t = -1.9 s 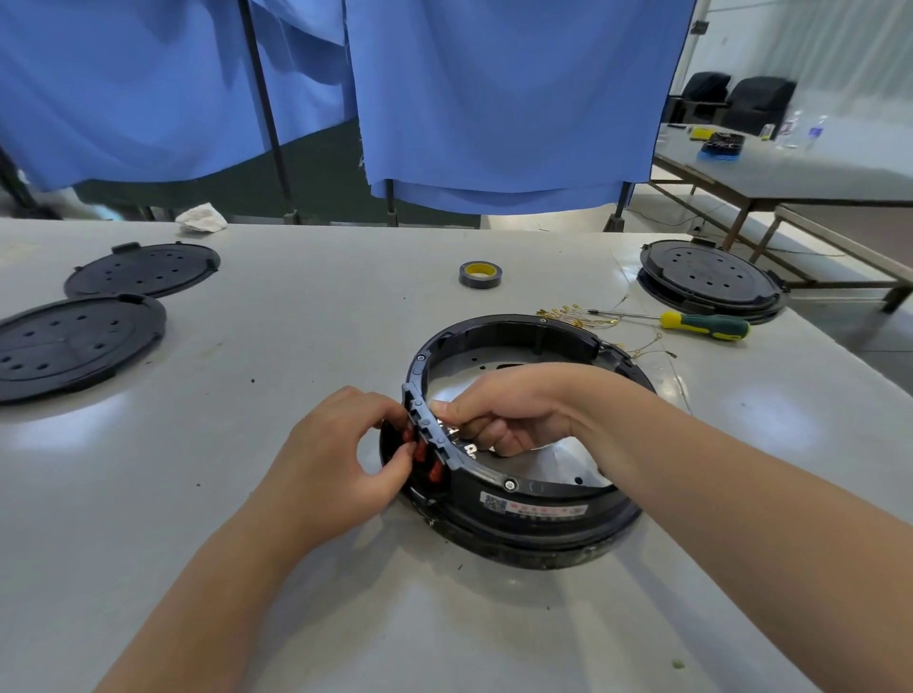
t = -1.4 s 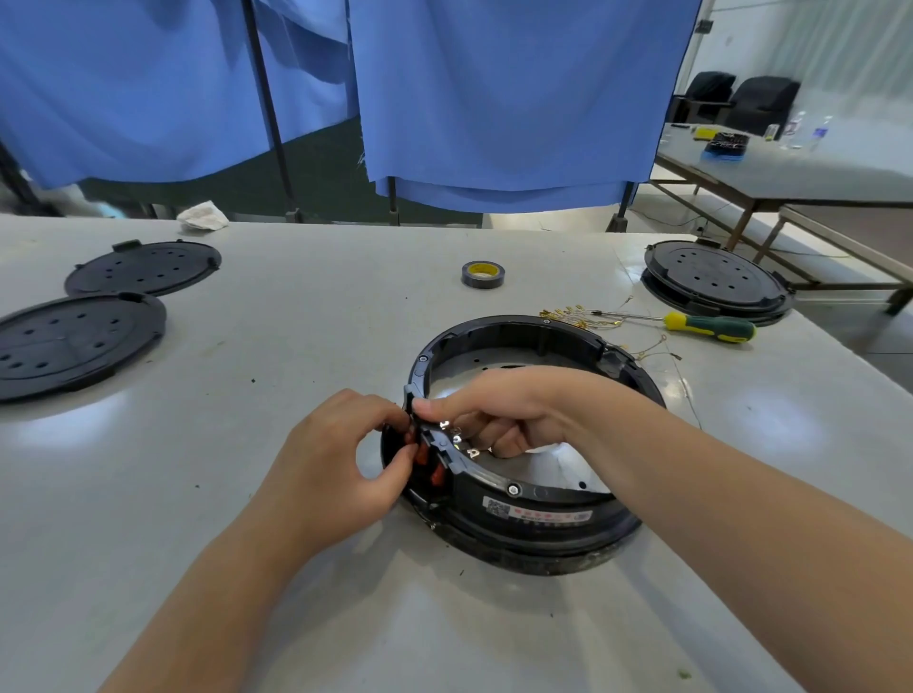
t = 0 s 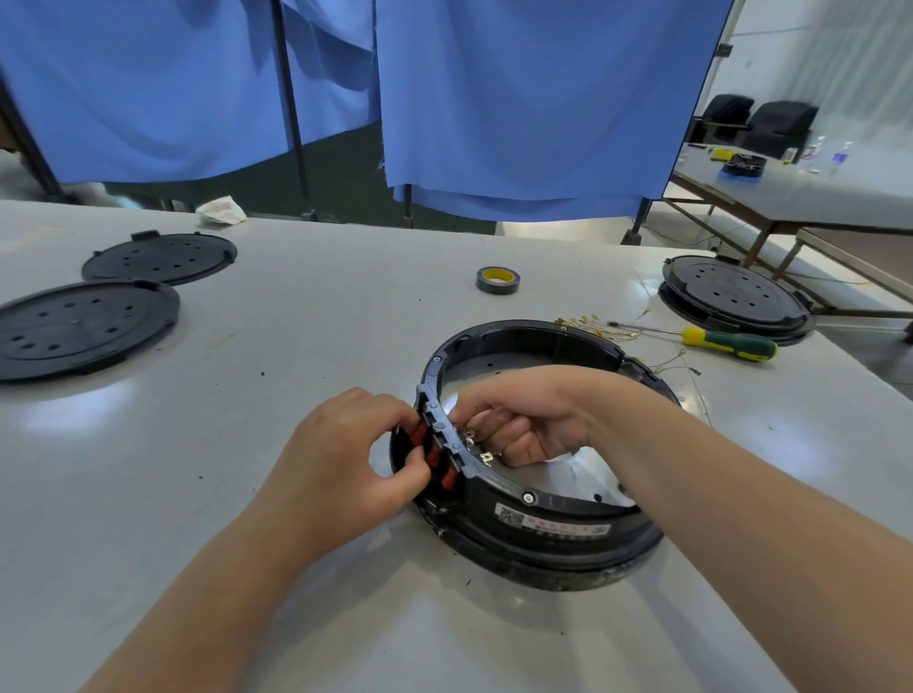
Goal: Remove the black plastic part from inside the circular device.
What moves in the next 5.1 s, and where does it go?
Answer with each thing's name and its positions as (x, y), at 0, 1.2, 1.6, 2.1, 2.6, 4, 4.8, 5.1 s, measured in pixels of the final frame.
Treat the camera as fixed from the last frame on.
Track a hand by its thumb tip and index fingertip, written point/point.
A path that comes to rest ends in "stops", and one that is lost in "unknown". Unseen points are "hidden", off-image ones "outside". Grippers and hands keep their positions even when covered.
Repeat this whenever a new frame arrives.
small black and red switch: (419, 432) (425, 427) (424, 426) (423, 426) (423, 426) (425, 427) (465, 352) (613, 318)
left hand: (419, 450)/(417, 445) (426, 435)/(421, 434) (420, 437)/(425, 432) (424, 434)/(421, 435) (428, 435)/(425, 435) (423, 438)/(421, 438) (459, 352)/(463, 353) (510, 379)/(512, 353)
right hand: (446, 421)/(483, 412) (419, 395)/(451, 440) (420, 396)/(474, 430) (444, 419)/(464, 433) (443, 413)/(477, 437) (438, 420)/(451, 442) (462, 353)/(460, 346) (606, 314)/(602, 313)

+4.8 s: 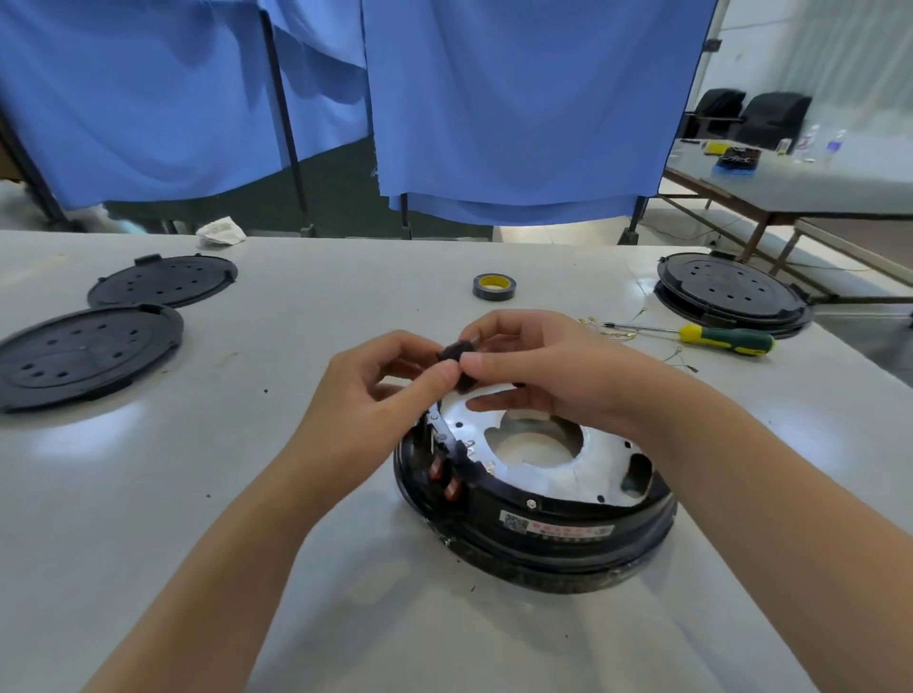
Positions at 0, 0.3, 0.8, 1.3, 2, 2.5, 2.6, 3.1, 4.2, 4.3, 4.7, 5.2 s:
round black housing with metal plate: (536, 454) (550, 455) (547, 453) (557, 457) (540, 460) (539, 461) stops
small black and red switch: (458, 363) (602, 322) (676, 399) (681, 405) stops
small black and red switch: (437, 467) (437, 467) (437, 467) (437, 467) (437, 467) (436, 464) (436, 464) (435, 466) (438, 454) (436, 454) (436, 453) (423, 455)
left hand: (453, 362)/(457, 363) (506, 386)/(506, 361) (491, 398)/(505, 380) (484, 375)/(506, 373) (430, 392)/(448, 359) (430, 388)/(445, 355) (430, 391)/(445, 356) (429, 391)/(440, 350) (428, 391)/(439, 353) (430, 392)/(440, 353) (449, 469)/(428, 454) (418, 467)/(406, 462)
right hand: (456, 363)/(454, 356) (597, 318)/(593, 317) (680, 399)/(687, 400) (643, 322)/(629, 335) (442, 418)/(469, 455) (439, 428)/(455, 440) (444, 428)/(458, 438) (457, 435)/(462, 450) (447, 445)/(439, 437) (447, 443)/(440, 439) (455, 438)/(448, 445) (449, 427)/(445, 435)

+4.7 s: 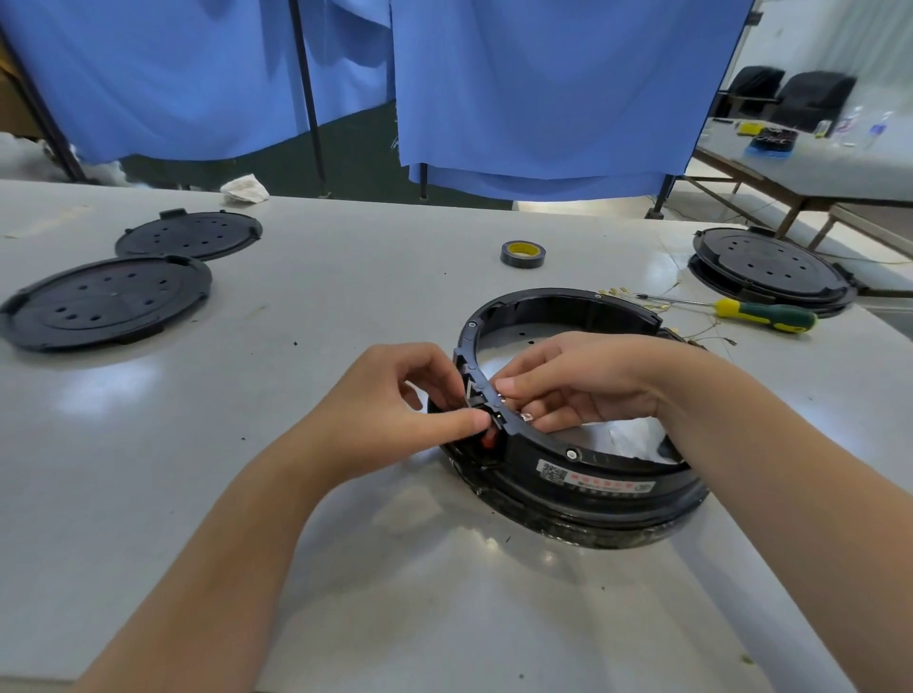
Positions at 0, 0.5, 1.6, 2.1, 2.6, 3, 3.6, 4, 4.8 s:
round black housing with metal plate: (576, 417) (576, 416) (568, 413) (568, 413) (594, 410) (583, 410) stops
small black and red switch: (475, 404) (464, 404) (758, 339) (761, 391) stops
left hand: (490, 418)/(467, 404) (457, 416)/(445, 411) (490, 348)/(483, 295) (495, 340)/(476, 288) (508, 432)/(519, 372) (505, 455)/(506, 389) stops
right hand: (492, 392)/(482, 400) (486, 382)/(480, 390) (739, 332)/(739, 332) (726, 346)/(729, 344) (502, 382)/(526, 428) (505, 412)/(524, 430) (513, 411)/(524, 434) (484, 409)/(515, 433) (484, 414)/(497, 436)

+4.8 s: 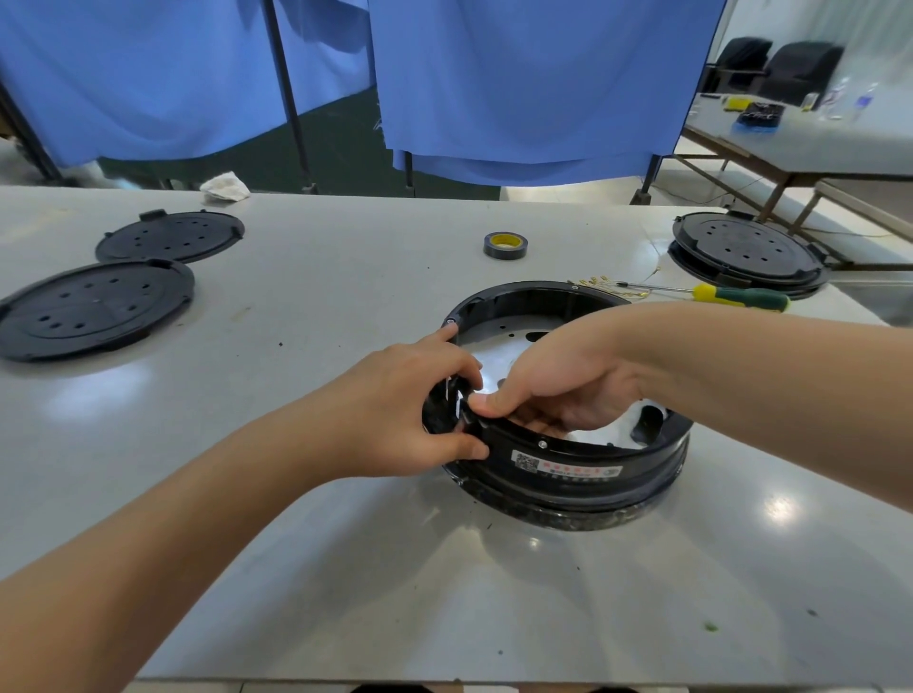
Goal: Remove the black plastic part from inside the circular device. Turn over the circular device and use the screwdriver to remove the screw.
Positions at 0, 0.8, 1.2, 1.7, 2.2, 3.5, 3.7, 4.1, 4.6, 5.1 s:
round black housing with metal plate: (559, 404) (556, 406) (554, 404) (570, 404) (570, 401) (553, 381) (536, 360) (540, 282) (498, 251) (531, 328)
small black and red switch: (469, 420) (467, 417) (462, 426) (494, 359) (696, 319) (726, 376) stops
left hand: (485, 448)/(483, 388) (467, 440)/(448, 433) (459, 441)/(436, 443) (490, 377)/(490, 369) (655, 484)/(595, 464) (605, 418)/(555, 393) (574, 491)/(565, 330) (503, 350)/(467, 248) (373, 232)/(411, 211) (411, 303)/(424, 326)
right hand: (464, 411)/(477, 431) (464, 412)/(485, 433) (471, 406)/(480, 436) (500, 345)/(488, 339) (709, 300)/(694, 312) (604, 370)/(606, 393) (595, 321)/(589, 351) (634, 272)/(629, 203) (589, 281)/(640, 200) (675, 303)/(634, 285)

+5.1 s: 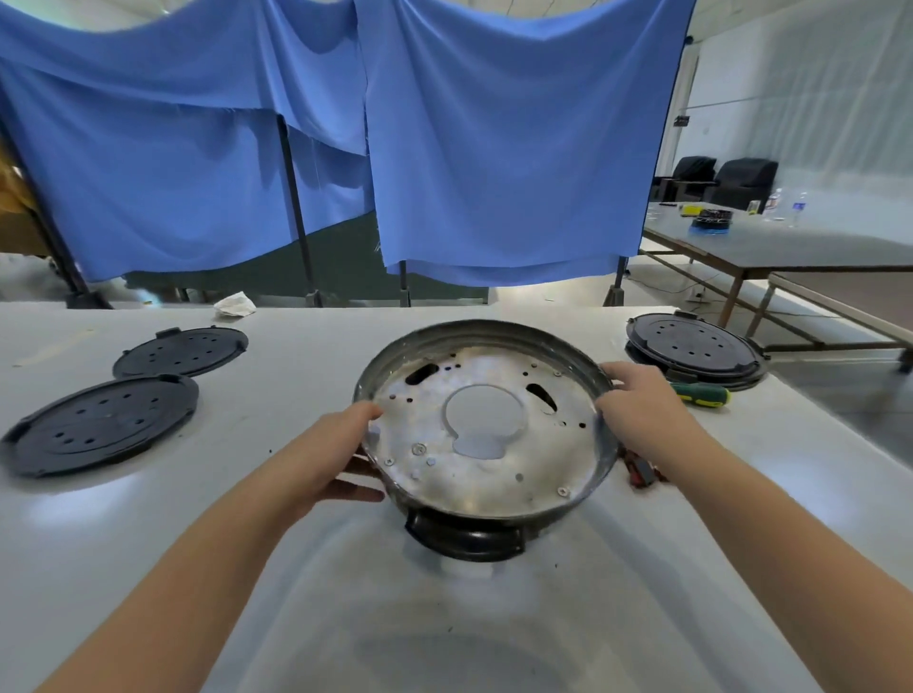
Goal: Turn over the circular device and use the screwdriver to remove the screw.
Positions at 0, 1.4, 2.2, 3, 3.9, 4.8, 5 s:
round black housing with metal plate: (486, 432) (505, 477) (505, 470) (500, 472) (510, 473) (524, 476) (524, 477)
green and yellow screwdriver: (682, 390) (668, 395) (604, 381) (493, 369) (470, 379) (419, 384) (415, 384)
left hand: (382, 413)/(394, 432) (393, 427)/(417, 425) (421, 413)/(417, 385) (419, 418)/(440, 433) (408, 445)/(428, 416) (421, 440)/(435, 415) (422, 444)/(439, 416)
right hand: (607, 405)/(571, 391) (630, 386)/(627, 388) (563, 379)/(550, 376) (534, 334)/(562, 305) (482, 303)/(508, 328) (391, 319)/(437, 324) (383, 324)/(421, 321)

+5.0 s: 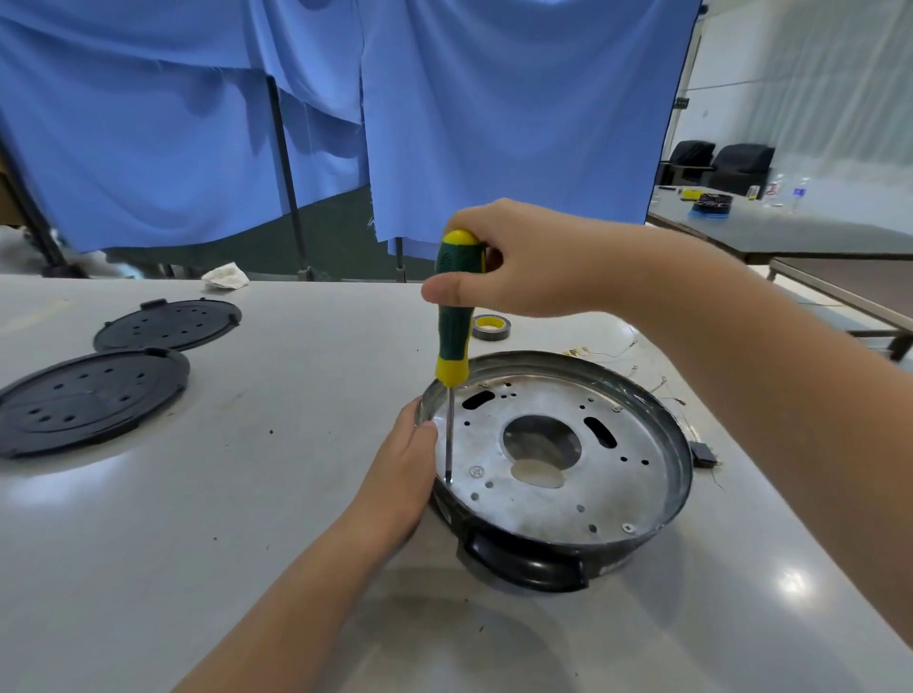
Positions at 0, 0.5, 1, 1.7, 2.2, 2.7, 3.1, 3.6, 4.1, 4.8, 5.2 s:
green and yellow screwdriver: (452, 356) (464, 358) (470, 358) (470, 356) (459, 362) (462, 354) (464, 361) (461, 356) (473, 359) (465, 360) (471, 356)
right hand: (413, 286)/(454, 284) (463, 293)/(432, 296) (416, 262)/(492, 265) (409, 273)/(496, 263) (440, 301)/(401, 281) (451, 279)/(401, 259) (470, 295)/(396, 258) (451, 281)/(422, 267) (422, 259)/(476, 271) (447, 277)/(427, 280) (476, 284)/(436, 273)

